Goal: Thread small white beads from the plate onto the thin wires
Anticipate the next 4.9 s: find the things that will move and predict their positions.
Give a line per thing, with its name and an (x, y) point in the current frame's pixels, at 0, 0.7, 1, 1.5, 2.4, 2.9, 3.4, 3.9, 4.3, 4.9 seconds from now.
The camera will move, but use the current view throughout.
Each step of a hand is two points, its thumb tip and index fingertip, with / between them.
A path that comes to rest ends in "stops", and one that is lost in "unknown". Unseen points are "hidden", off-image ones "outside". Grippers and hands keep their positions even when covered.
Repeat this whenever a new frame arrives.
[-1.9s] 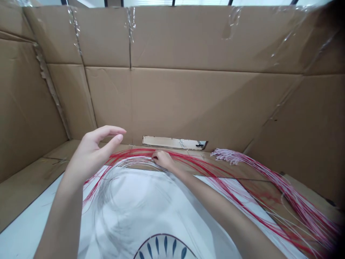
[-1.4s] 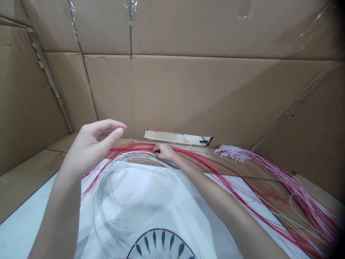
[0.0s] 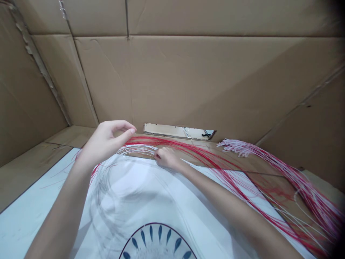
thin red wire: hidden (154, 148) (157, 138) (167, 128) (179, 128) (153, 146) (162, 162) (160, 161) (159, 161) outside
thin white wire: hidden (154, 150) (157, 139) (167, 129) (183, 132) (171, 152) (162, 163) (160, 162) (158, 162) outside
left hand: (135, 131)/(137, 135) (150, 150)/(150, 156) (129, 140)/(128, 146) (113, 130)/(113, 134) (112, 136)/(112, 139) (130, 143)/(128, 147) (160, 166)/(160, 166) (152, 166)/(154, 167) (150, 166)/(150, 167) outside
right hand: (159, 157)/(158, 160) (159, 149)/(158, 153) (179, 137)/(178, 140) (200, 127)/(200, 129) unknown

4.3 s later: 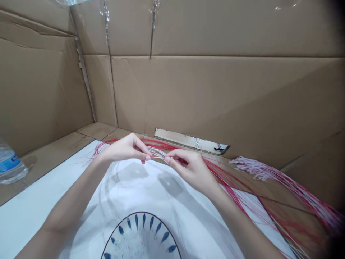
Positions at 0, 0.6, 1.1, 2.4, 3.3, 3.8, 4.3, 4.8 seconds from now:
thin red wire: (158, 158) outside outside (201, 245) stops
thin white wire: (158, 158) outside outside outside outside stops
left hand: (151, 160)/(151, 161) outside outside outside/(135, 248) outside/(134, 249) outside/(135, 249) outside/(134, 251) outside/(135, 252)
right hand: (167, 158)/(165, 163) outside outside outside outside outside outside outside

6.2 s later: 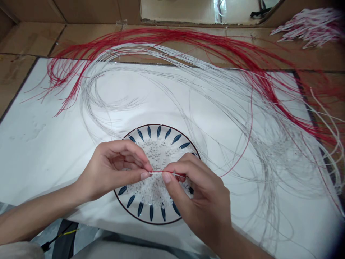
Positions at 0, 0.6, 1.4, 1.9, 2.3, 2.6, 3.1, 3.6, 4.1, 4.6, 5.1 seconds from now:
left hand: (150, 176)/(148, 163) (150, 175)/(147, 164) (150, 174)/(148, 165) (146, 174)/(159, 164) (137, 161)/(152, 151) (141, 167)/(157, 157) (139, 166)/(152, 158) (146, 174)/(151, 150) (147, 171)/(148, 150) stops
right hand: (166, 171)/(163, 177) (167, 172)/(164, 179) (160, 174)/(156, 179) (163, 175)/(158, 181) (166, 172)/(163, 180) (167, 172)/(162, 181) (167, 173)/(164, 182) (170, 175)/(166, 185) (170, 177)/(168, 188) (168, 176)/(166, 186) (168, 174)/(164, 184)

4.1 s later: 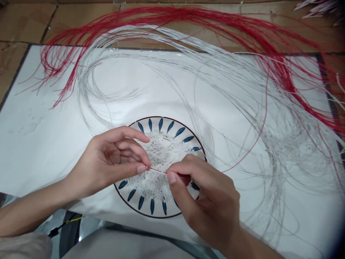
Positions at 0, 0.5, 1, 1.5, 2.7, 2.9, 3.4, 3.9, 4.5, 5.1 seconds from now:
left hand: (148, 166)/(149, 144) (149, 167)/(148, 144) (149, 168)/(150, 145) (145, 170)/(156, 165) (144, 161)/(158, 154) (141, 162)/(155, 147) (145, 166)/(149, 140) (145, 168)/(150, 143) stops

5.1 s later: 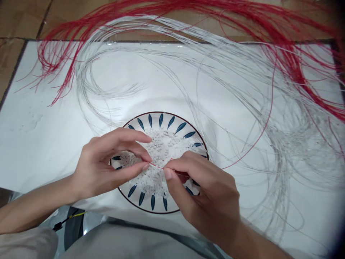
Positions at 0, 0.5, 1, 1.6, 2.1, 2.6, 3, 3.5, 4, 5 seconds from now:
left hand: (146, 164)/(150, 141) (144, 172)/(151, 150) (142, 166)/(150, 147) (144, 165)/(161, 159) (144, 166)/(157, 158) (145, 166)/(151, 141) (145, 165)/(151, 141) (146, 168)/(152, 142) (145, 169)/(151, 144) (144, 169)/(154, 148)

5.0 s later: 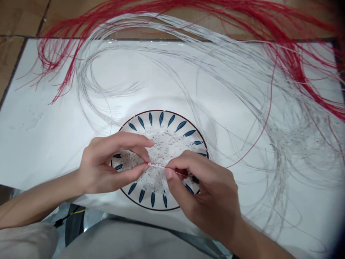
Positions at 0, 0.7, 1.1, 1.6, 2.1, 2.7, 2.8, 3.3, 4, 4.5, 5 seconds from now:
thin red wire: (268, 119) (271, 121) (281, 113) (285, 115) (280, 115) (272, 114) (272, 114) (277, 114) (271, 105) (267, 107) (268, 108)
thin white wire: (157, 166) (157, 168) (156, 167) (152, 170) (152, 171) (153, 165) (155, 163) (161, 155) (158, 160) stops
left hand: (144, 166)/(155, 145) (150, 165)/(170, 162) (145, 165)/(157, 141) (148, 167)/(159, 144) (148, 167)/(156, 143) (140, 160)/(147, 134) (140, 162)/(148, 132) (145, 159)/(162, 146) (145, 155)/(145, 120) (145, 156)/(146, 124) (145, 157)/(145, 125)
right hand: (169, 168)/(168, 177) (167, 168)/(165, 179) (168, 168)/(166, 177) (156, 174)/(152, 172) (154, 176)/(152, 172) (166, 171)/(163, 174) (170, 170)/(166, 173) (176, 165)/(171, 170) (174, 168)/(164, 168) stops

